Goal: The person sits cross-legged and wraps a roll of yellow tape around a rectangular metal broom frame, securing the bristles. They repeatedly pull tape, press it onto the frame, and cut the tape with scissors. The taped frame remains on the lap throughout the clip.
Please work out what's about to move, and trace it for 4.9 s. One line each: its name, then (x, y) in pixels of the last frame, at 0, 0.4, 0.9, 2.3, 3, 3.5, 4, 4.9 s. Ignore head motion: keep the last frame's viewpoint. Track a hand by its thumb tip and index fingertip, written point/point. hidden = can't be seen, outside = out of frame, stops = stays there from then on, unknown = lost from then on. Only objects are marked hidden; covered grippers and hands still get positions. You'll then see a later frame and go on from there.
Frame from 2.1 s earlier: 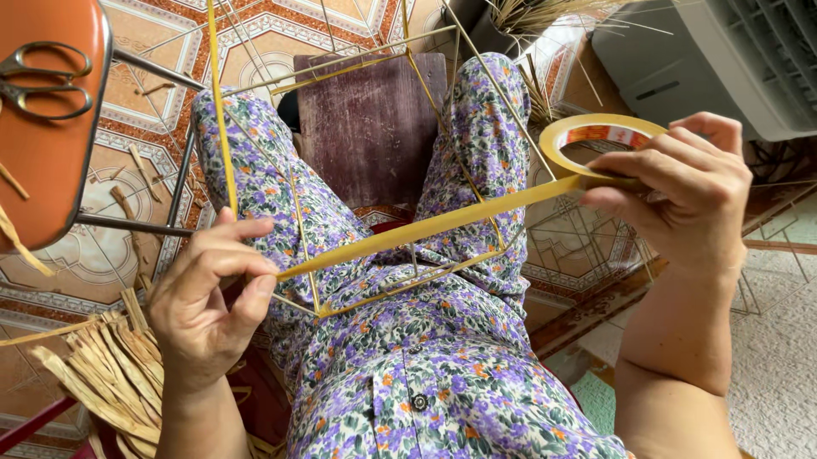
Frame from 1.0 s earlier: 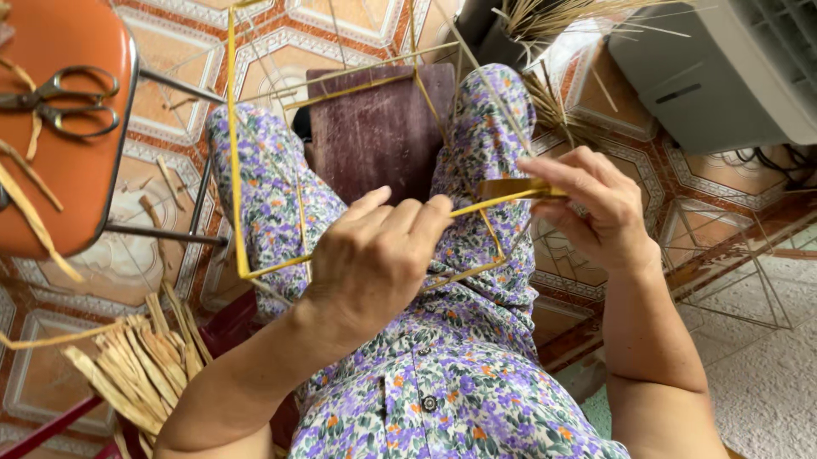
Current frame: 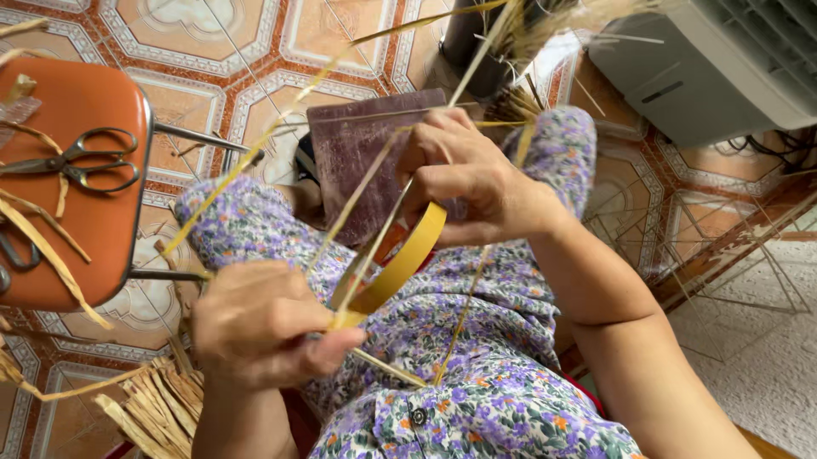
roll of yellow tape: (391, 260) (298, 191) (300, 229) (575, 96) (551, 98) (551, 98) (552, 104) (529, 96)
rectangular metal wire frame: (364, 179) (416, 168) (409, 150) (385, 157) (379, 161) (385, 154) (387, 150) (366, 138)
left hand: (360, 333)/(327, 327) (241, 197)/(238, 186) (234, 225)/(225, 202) (211, 224)/(213, 226) (331, 195)/(332, 178) (376, 172)/(370, 156) (381, 183)/(369, 172) (445, 127)/(439, 104)
right hand: (419, 249)/(416, 220) (325, 192)/(329, 176) (322, 288)/(324, 235) (586, 90)/(593, 88) (371, 168)/(398, 152) (383, 168)/(390, 142) (598, 100)/(589, 70) (538, 121)/(568, 86)

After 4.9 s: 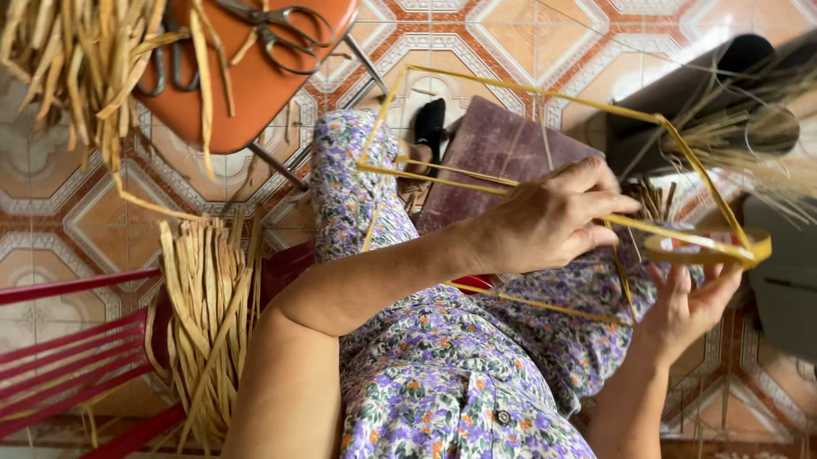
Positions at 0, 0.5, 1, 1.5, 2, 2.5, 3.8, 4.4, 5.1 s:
roll of yellow tape: (706, 246) (723, 233) (723, 233) (723, 233) (723, 233) (680, 224) hidden (703, 135) (208, 4)
rectangular metal wire frame: (543, 198) (549, 192) (542, 197) (542, 197) (542, 197) (505, 199) (555, 199) (543, 188) (607, 139)
large metal scissors: (268, 26) (262, 15) outside (597, 254) (802, 358) (672, 344) outside (786, 228) (816, 294)
left hand: (615, 230)/(627, 207) (333, 62)/(298, 5) outside (526, 316)/(556, 320) (666, 380)/(744, 357) (699, 230)/(691, 219) unknown
right hand: (683, 260)/(736, 249) (677, 262)/(687, 243) (694, 279)/(739, 268) (597, 345)/(590, 303) (685, 366)/(718, 359) (639, 371)/(670, 325) (754, 267)/outside (744, 209)/(802, 178) (769, 232)/outside

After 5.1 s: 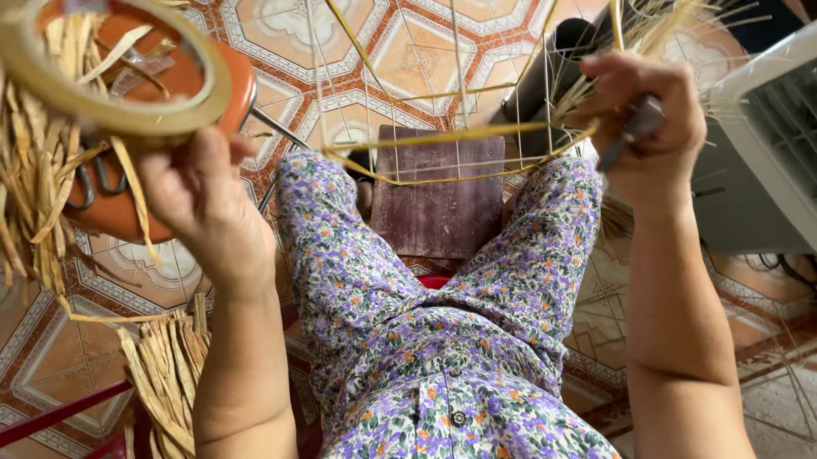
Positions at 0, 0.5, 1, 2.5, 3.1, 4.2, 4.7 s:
roll of yellow tape: (112, 61) outside hidden (528, 323) (540, 270) (591, 237) (612, 254)
rectangular metal wire frame: (460, 83) (496, 72) (486, 130) (482, 203) (502, 204) (470, 202) (463, 200)
large metal scissors: (634, 128) (654, 160) (692, 127) (626, 276) (672, 285) (667, 238) (699, 258)
left hand: (208, 132)/(193, 114) (317, 12)/outside (311, 71)/(311, 65) (449, 342)/(464, 319) (422, 227)/(425, 215) (472, 260)/(490, 239) (534, 247)/(546, 224)
right hand: (601, 110)/(617, 76) (632, 138)/(636, 131) (643, 122)/(677, 110) (578, 332)/(567, 251) (625, 308)/(625, 250) (615, 253)/(630, 220) (640, 267)/(663, 226)

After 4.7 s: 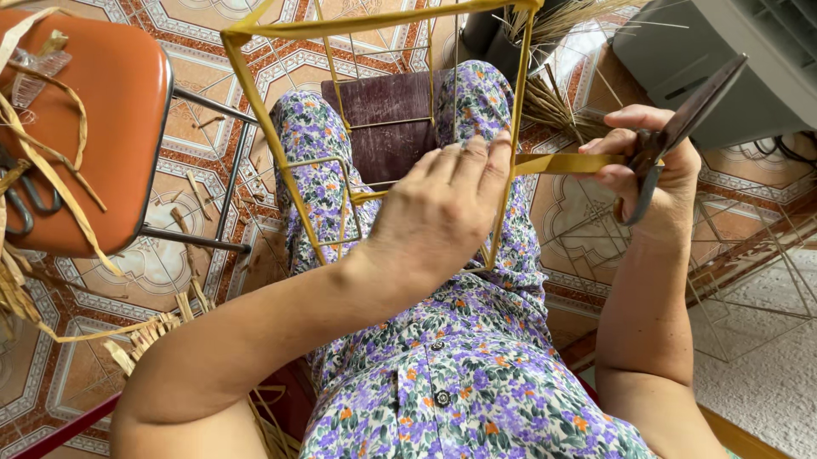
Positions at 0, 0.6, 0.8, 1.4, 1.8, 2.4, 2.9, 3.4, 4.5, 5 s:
roll of yellow tape: (574, 163) (623, 177) (582, 169) (599, 174) (763, 38) (82, 75) (261, 245) (456, 229) (610, 178) (586, 125)
rectangular metal wire frame: (389, 134) (381, 134) (381, 134) (381, 134) (381, 134) (404, 101) (405, 50) (389, 78) (394, 82) (393, 88)
large metal scissors: (664, 147) (704, 166) (711, 183) (536, 253) (580, 196) (572, 44) outside (580, 211) (715, 180) (655, 119)
left hand: (478, 171)/(485, 143) (555, 169)/(548, 163) (554, 159)/(552, 148) (562, 148)/(566, 146) (653, 81)/(668, 73) (149, 157)/(129, 135) (248, 348)/(239, 301) (346, 235)/(334, 212) (323, 196)/(307, 187) (346, 206)/(329, 184)
right hand: (603, 170)/(623, 119) (620, 187)/(659, 137) (631, 196)/(692, 151) (523, 301)/(512, 265) (541, 220)/(540, 207) (513, 60)/(536, 17) outside (515, 258)/(508, 185) (638, 184)/(624, 114) (593, 145)/(616, 91)

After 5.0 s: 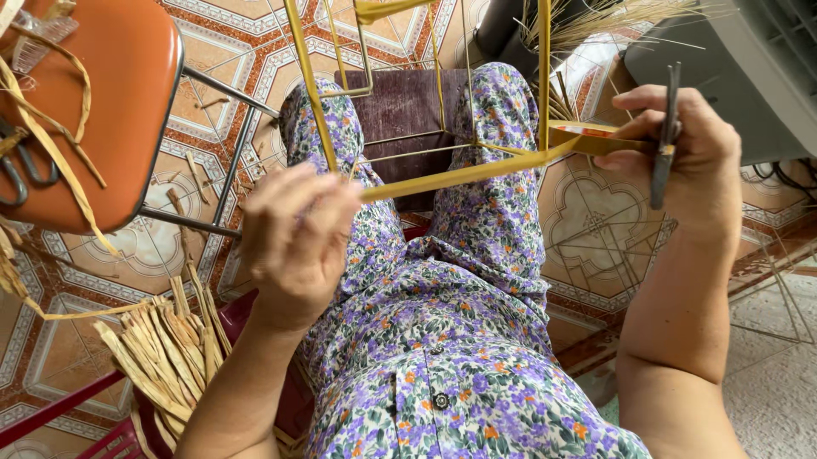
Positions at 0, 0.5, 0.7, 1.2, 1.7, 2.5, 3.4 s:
roll of yellow tape: (600, 138) (575, 141) (584, 143) (598, 165) (583, 156) (614, 158) hidden
rectangular metal wire frame: (428, 89) (425, 88) (420, 89) (408, 79) (408, 79) (408, 79) (416, 92)
large metal scissors: (666, 138) (652, 133) (647, 132) (673, 153) (683, 246) (541, 250) (569, 193)
left hand: (370, 199)/(356, 177) (404, 194)/(397, 183) (503, 174)/(515, 135) (552, 140)/(541, 123) (546, 158)/(555, 139) (553, 159)/(579, 150) outside
right hand: (606, 158)/(632, 108) (590, 158)/(611, 108) (584, 157)/(607, 107) (604, 174)/(631, 123) (594, 246)/(645, 215) (521, 283)/(513, 254) (533, 168)/(561, 158)

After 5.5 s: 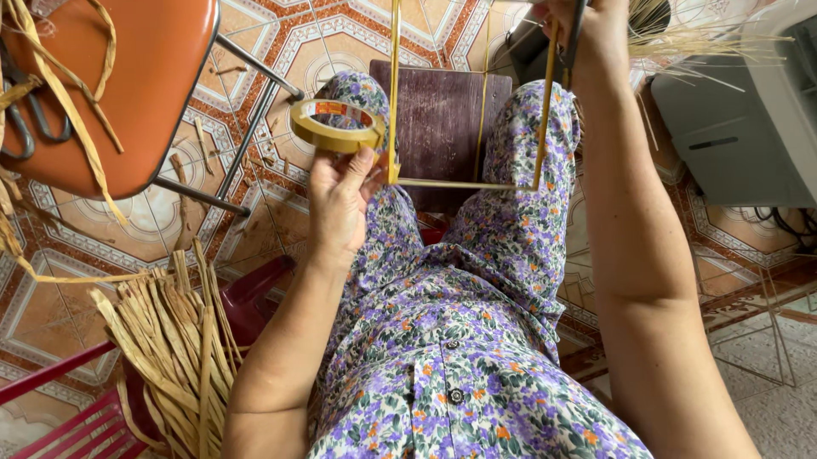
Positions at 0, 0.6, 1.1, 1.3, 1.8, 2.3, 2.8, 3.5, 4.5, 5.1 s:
roll of yellow tape: (337, 126) (476, 269) (467, 196) (472, 186) (520, 197) (582, 185) (567, 159) (563, 161) (585, 184) (651, 119)
rectangular metal wire frame: hidden (466, 99) (466, 99) (464, 104) (468, 109) (466, 114) (460, 110) (453, 111) stops
large metal scissors: hidden (533, 217) (549, 191) (555, 178) (615, 164) (617, 181) (571, 172) (577, 177) (540, 273) (553, 242)
left hand: (365, 151)/(361, 134) (431, 305)/(447, 274) (374, 168)/(367, 148) (383, 153)/(372, 140) (394, 164)/(380, 148) (392, 162)/(384, 132) (422, 166)/(424, 162) (521, 181)/(506, 176) (541, 186)/(563, 176) (597, 134)/(612, 125)

